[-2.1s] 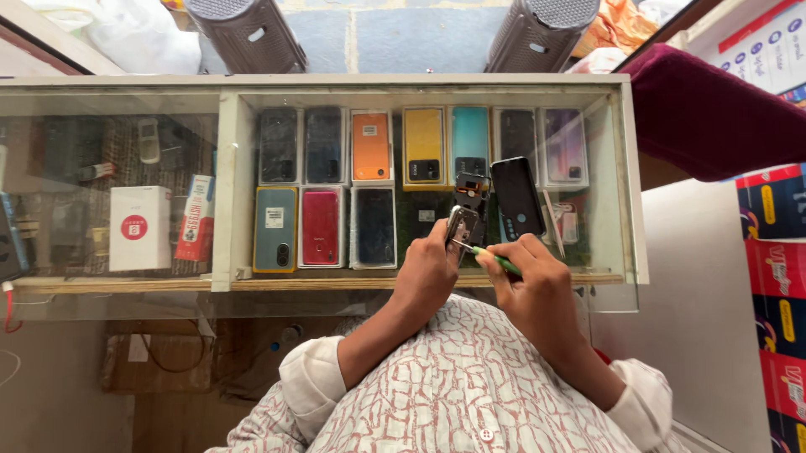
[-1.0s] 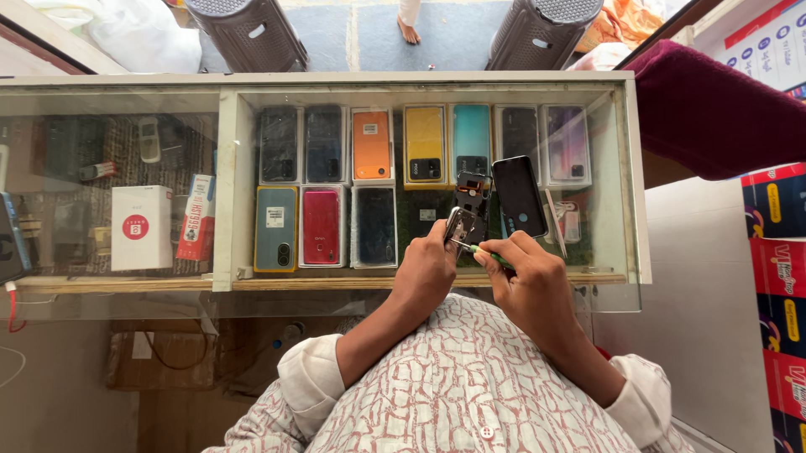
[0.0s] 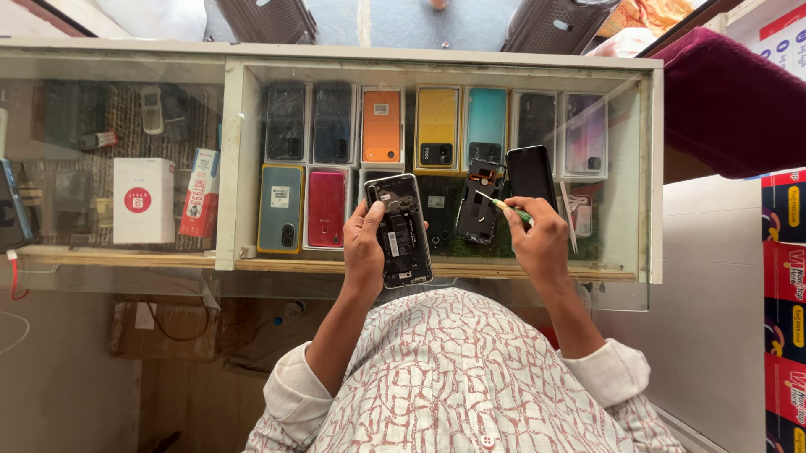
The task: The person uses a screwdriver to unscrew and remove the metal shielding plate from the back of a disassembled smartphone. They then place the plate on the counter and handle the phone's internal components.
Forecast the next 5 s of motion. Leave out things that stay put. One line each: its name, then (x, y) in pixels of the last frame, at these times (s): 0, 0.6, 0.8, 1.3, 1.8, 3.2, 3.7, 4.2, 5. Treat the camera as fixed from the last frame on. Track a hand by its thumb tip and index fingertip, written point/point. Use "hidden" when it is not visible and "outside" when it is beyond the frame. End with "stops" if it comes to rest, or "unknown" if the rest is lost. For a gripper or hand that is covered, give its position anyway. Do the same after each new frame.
opened smartphone with exposed internals: (399, 232) (401, 232) (409, 232) (416, 235) (417, 237) (426, 245) (443, 254) (440, 248) (430, 243)
green-handled screwdriver: (508, 209) (503, 213) (495, 213) (510, 213) (466, 204) (509, 190) (481, 233) (472, 211) (484, 239)
left hand: (380, 199)/(395, 196) (396, 207)/(404, 206) (406, 207)/(415, 207) (419, 206)/(427, 210) (390, 200)/(391, 168) (419, 219)/(416, 186) (446, 224)/(454, 226) (439, 215)/(441, 227) (431, 219)/(436, 222)
right hand: (504, 203)/(506, 195) (495, 204)/(496, 197) (488, 202)/(490, 195) (512, 202)/(506, 192) (447, 191)/(453, 183) (478, 173)/(481, 182) (455, 227)/(463, 224) (484, 217)/(466, 211) (481, 243)/(486, 231)

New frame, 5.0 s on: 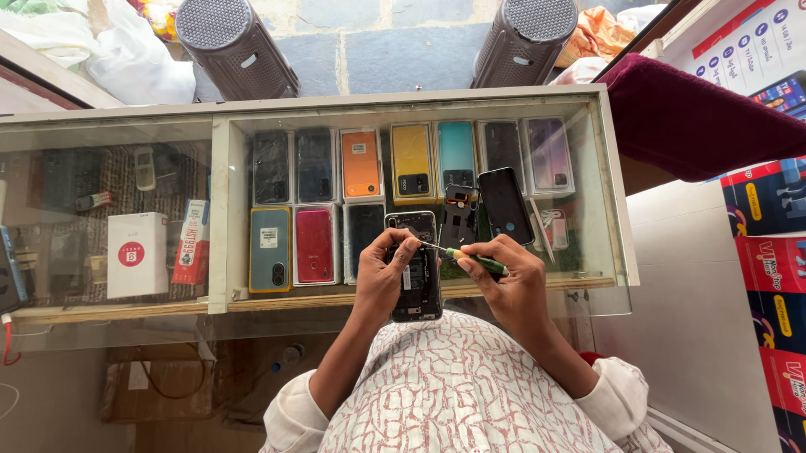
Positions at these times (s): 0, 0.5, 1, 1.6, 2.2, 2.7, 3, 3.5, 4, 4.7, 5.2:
opened smartphone with exposed internals: (414, 267) (414, 266) (417, 269) (417, 269) (417, 272) (430, 278) (425, 273) (432, 272) stops
green-handled screwdriver: (463, 257) (464, 259) (469, 258) (470, 258) (508, 247) (508, 244) (508, 249) (499, 257) (483, 262) stops
left hand: (413, 244)/(418, 247) (418, 243)/(418, 248) (424, 247)/(423, 252) (400, 236)/(426, 249) (411, 239)/(423, 232) (409, 249)/(436, 211) (437, 255)/(442, 211) (447, 244)/(450, 210) (447, 247)/(449, 210) (449, 250)/(452, 211) (455, 246)/(456, 216)
right hand: (461, 261)/(464, 249) (460, 266)/(460, 250) (462, 265)/(469, 251) (463, 262)/(470, 253) (519, 250)/(517, 247) (522, 249)/(518, 244) (517, 254)/(518, 248) (501, 262)/(507, 255) (485, 267)/(488, 256) (480, 267)/(486, 253) (477, 263)/(491, 261)

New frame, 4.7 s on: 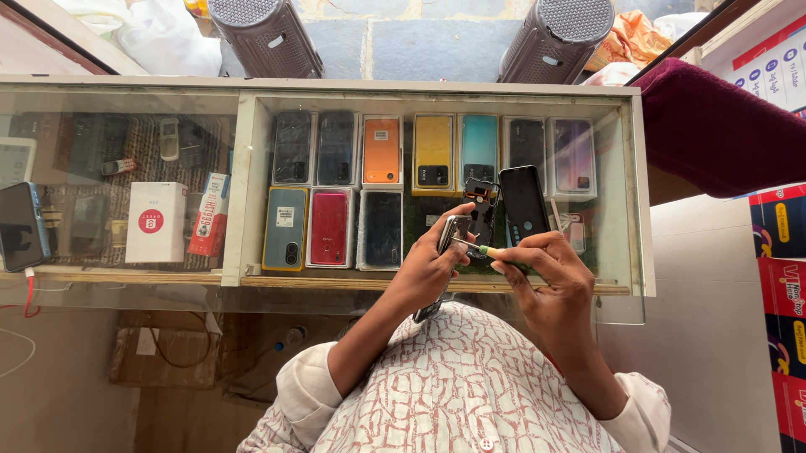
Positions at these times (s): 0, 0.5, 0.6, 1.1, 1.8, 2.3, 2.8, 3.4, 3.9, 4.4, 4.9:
opened smartphone with exposed internals: (440, 262) (442, 259) (442, 258) (445, 249) stops

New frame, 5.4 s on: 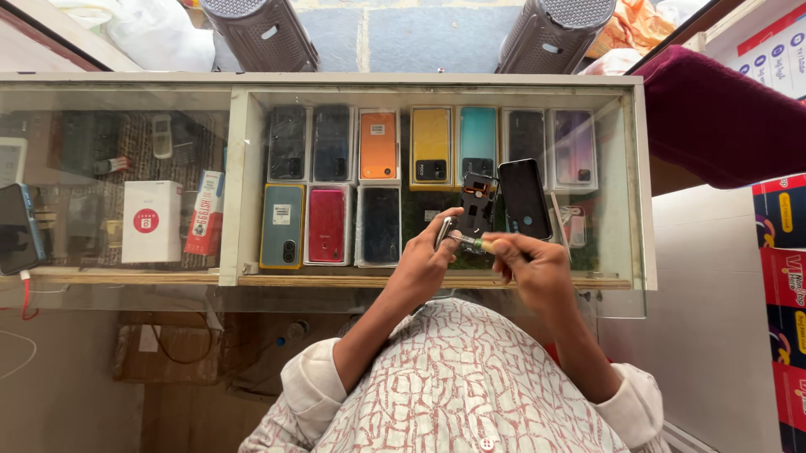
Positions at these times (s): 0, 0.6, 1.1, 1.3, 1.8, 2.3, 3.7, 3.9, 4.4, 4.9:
opened smartphone with exposed internals: (442, 240) (411, 257) (419, 262) (425, 264) (438, 270) (443, 271) (446, 271) (443, 269) (440, 259) (436, 246)
green-handled screwdriver: (485, 244) (491, 203) (475, 204) (486, 195) (471, 227) (451, 233) (487, 206) (497, 208) (482, 251) (480, 253)
left hand: (458, 234)/(460, 211) (365, 206)/(421, 194) (376, 209)/(432, 198) (381, 211)/(438, 201) (404, 214)/(449, 221) (412, 212)/(441, 227) (449, 231)/(467, 232) (449, 227)/(468, 230) (448, 230)/(456, 217) (446, 229)/(447, 210)
right hand: (491, 239)/(482, 232) (471, 191)/(480, 185) (458, 191)/(466, 187) (469, 174)/(476, 174) (452, 224)/(454, 215) (452, 238)/(443, 224) (491, 207)/(473, 205) (509, 219)/(504, 204) (484, 253)/(485, 242) (480, 255)/(480, 242)

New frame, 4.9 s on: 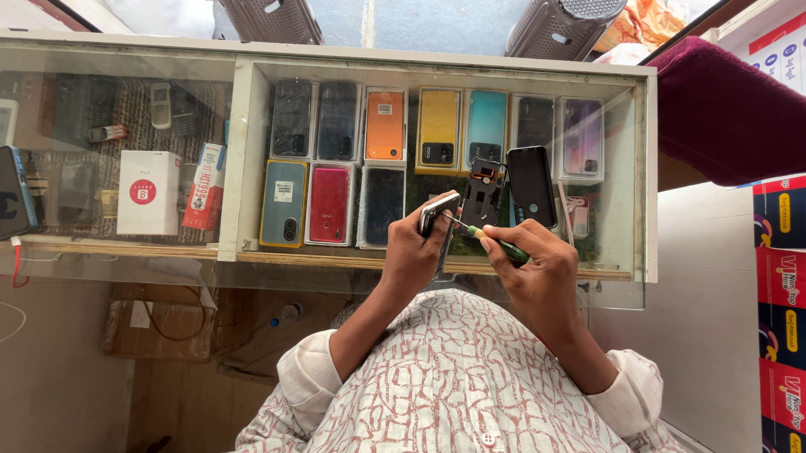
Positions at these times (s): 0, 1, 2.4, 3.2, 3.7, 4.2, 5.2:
opened smartphone with exposed internals: (441, 229) (440, 224) (442, 224) (439, 225) (416, 247) (406, 249) (416, 254)
green-handled screwdriver: (486, 237) (484, 234) (485, 234) (481, 231) (564, 206) (573, 208) (571, 210)
left hand: (452, 212)/(453, 193) (452, 219)/(452, 198) (454, 220)/(453, 203) (452, 219)/(450, 203) (419, 205)/(432, 207) (407, 217)/(412, 202) (420, 230)/(425, 203)
right hand: (486, 239)/(487, 226) (484, 234)/(492, 231) (480, 231)/(494, 232) (479, 232)/(483, 224) (565, 206)/(568, 186) (571, 206)/(583, 185) unknown

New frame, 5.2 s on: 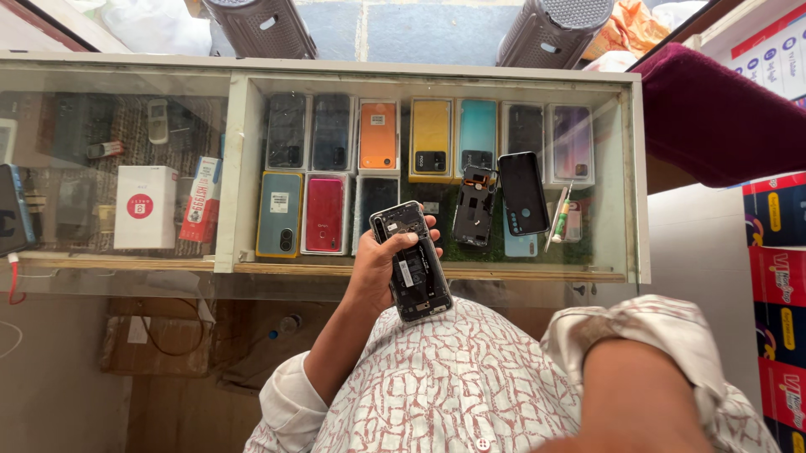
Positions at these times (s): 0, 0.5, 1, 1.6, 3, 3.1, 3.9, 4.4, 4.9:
opened smartphone with exposed internals: (412, 260) (418, 262) (420, 264) (419, 256) (423, 262) (426, 259) (412, 237) stops
left hand: (414, 237)/(419, 210) (421, 237)/(430, 207) (423, 240)/(432, 209) (419, 232)/(427, 204) (429, 242)/(432, 225) (430, 241)/(440, 227) (412, 215)/(433, 211) (416, 209)/(435, 208) (419, 208)/(427, 199)

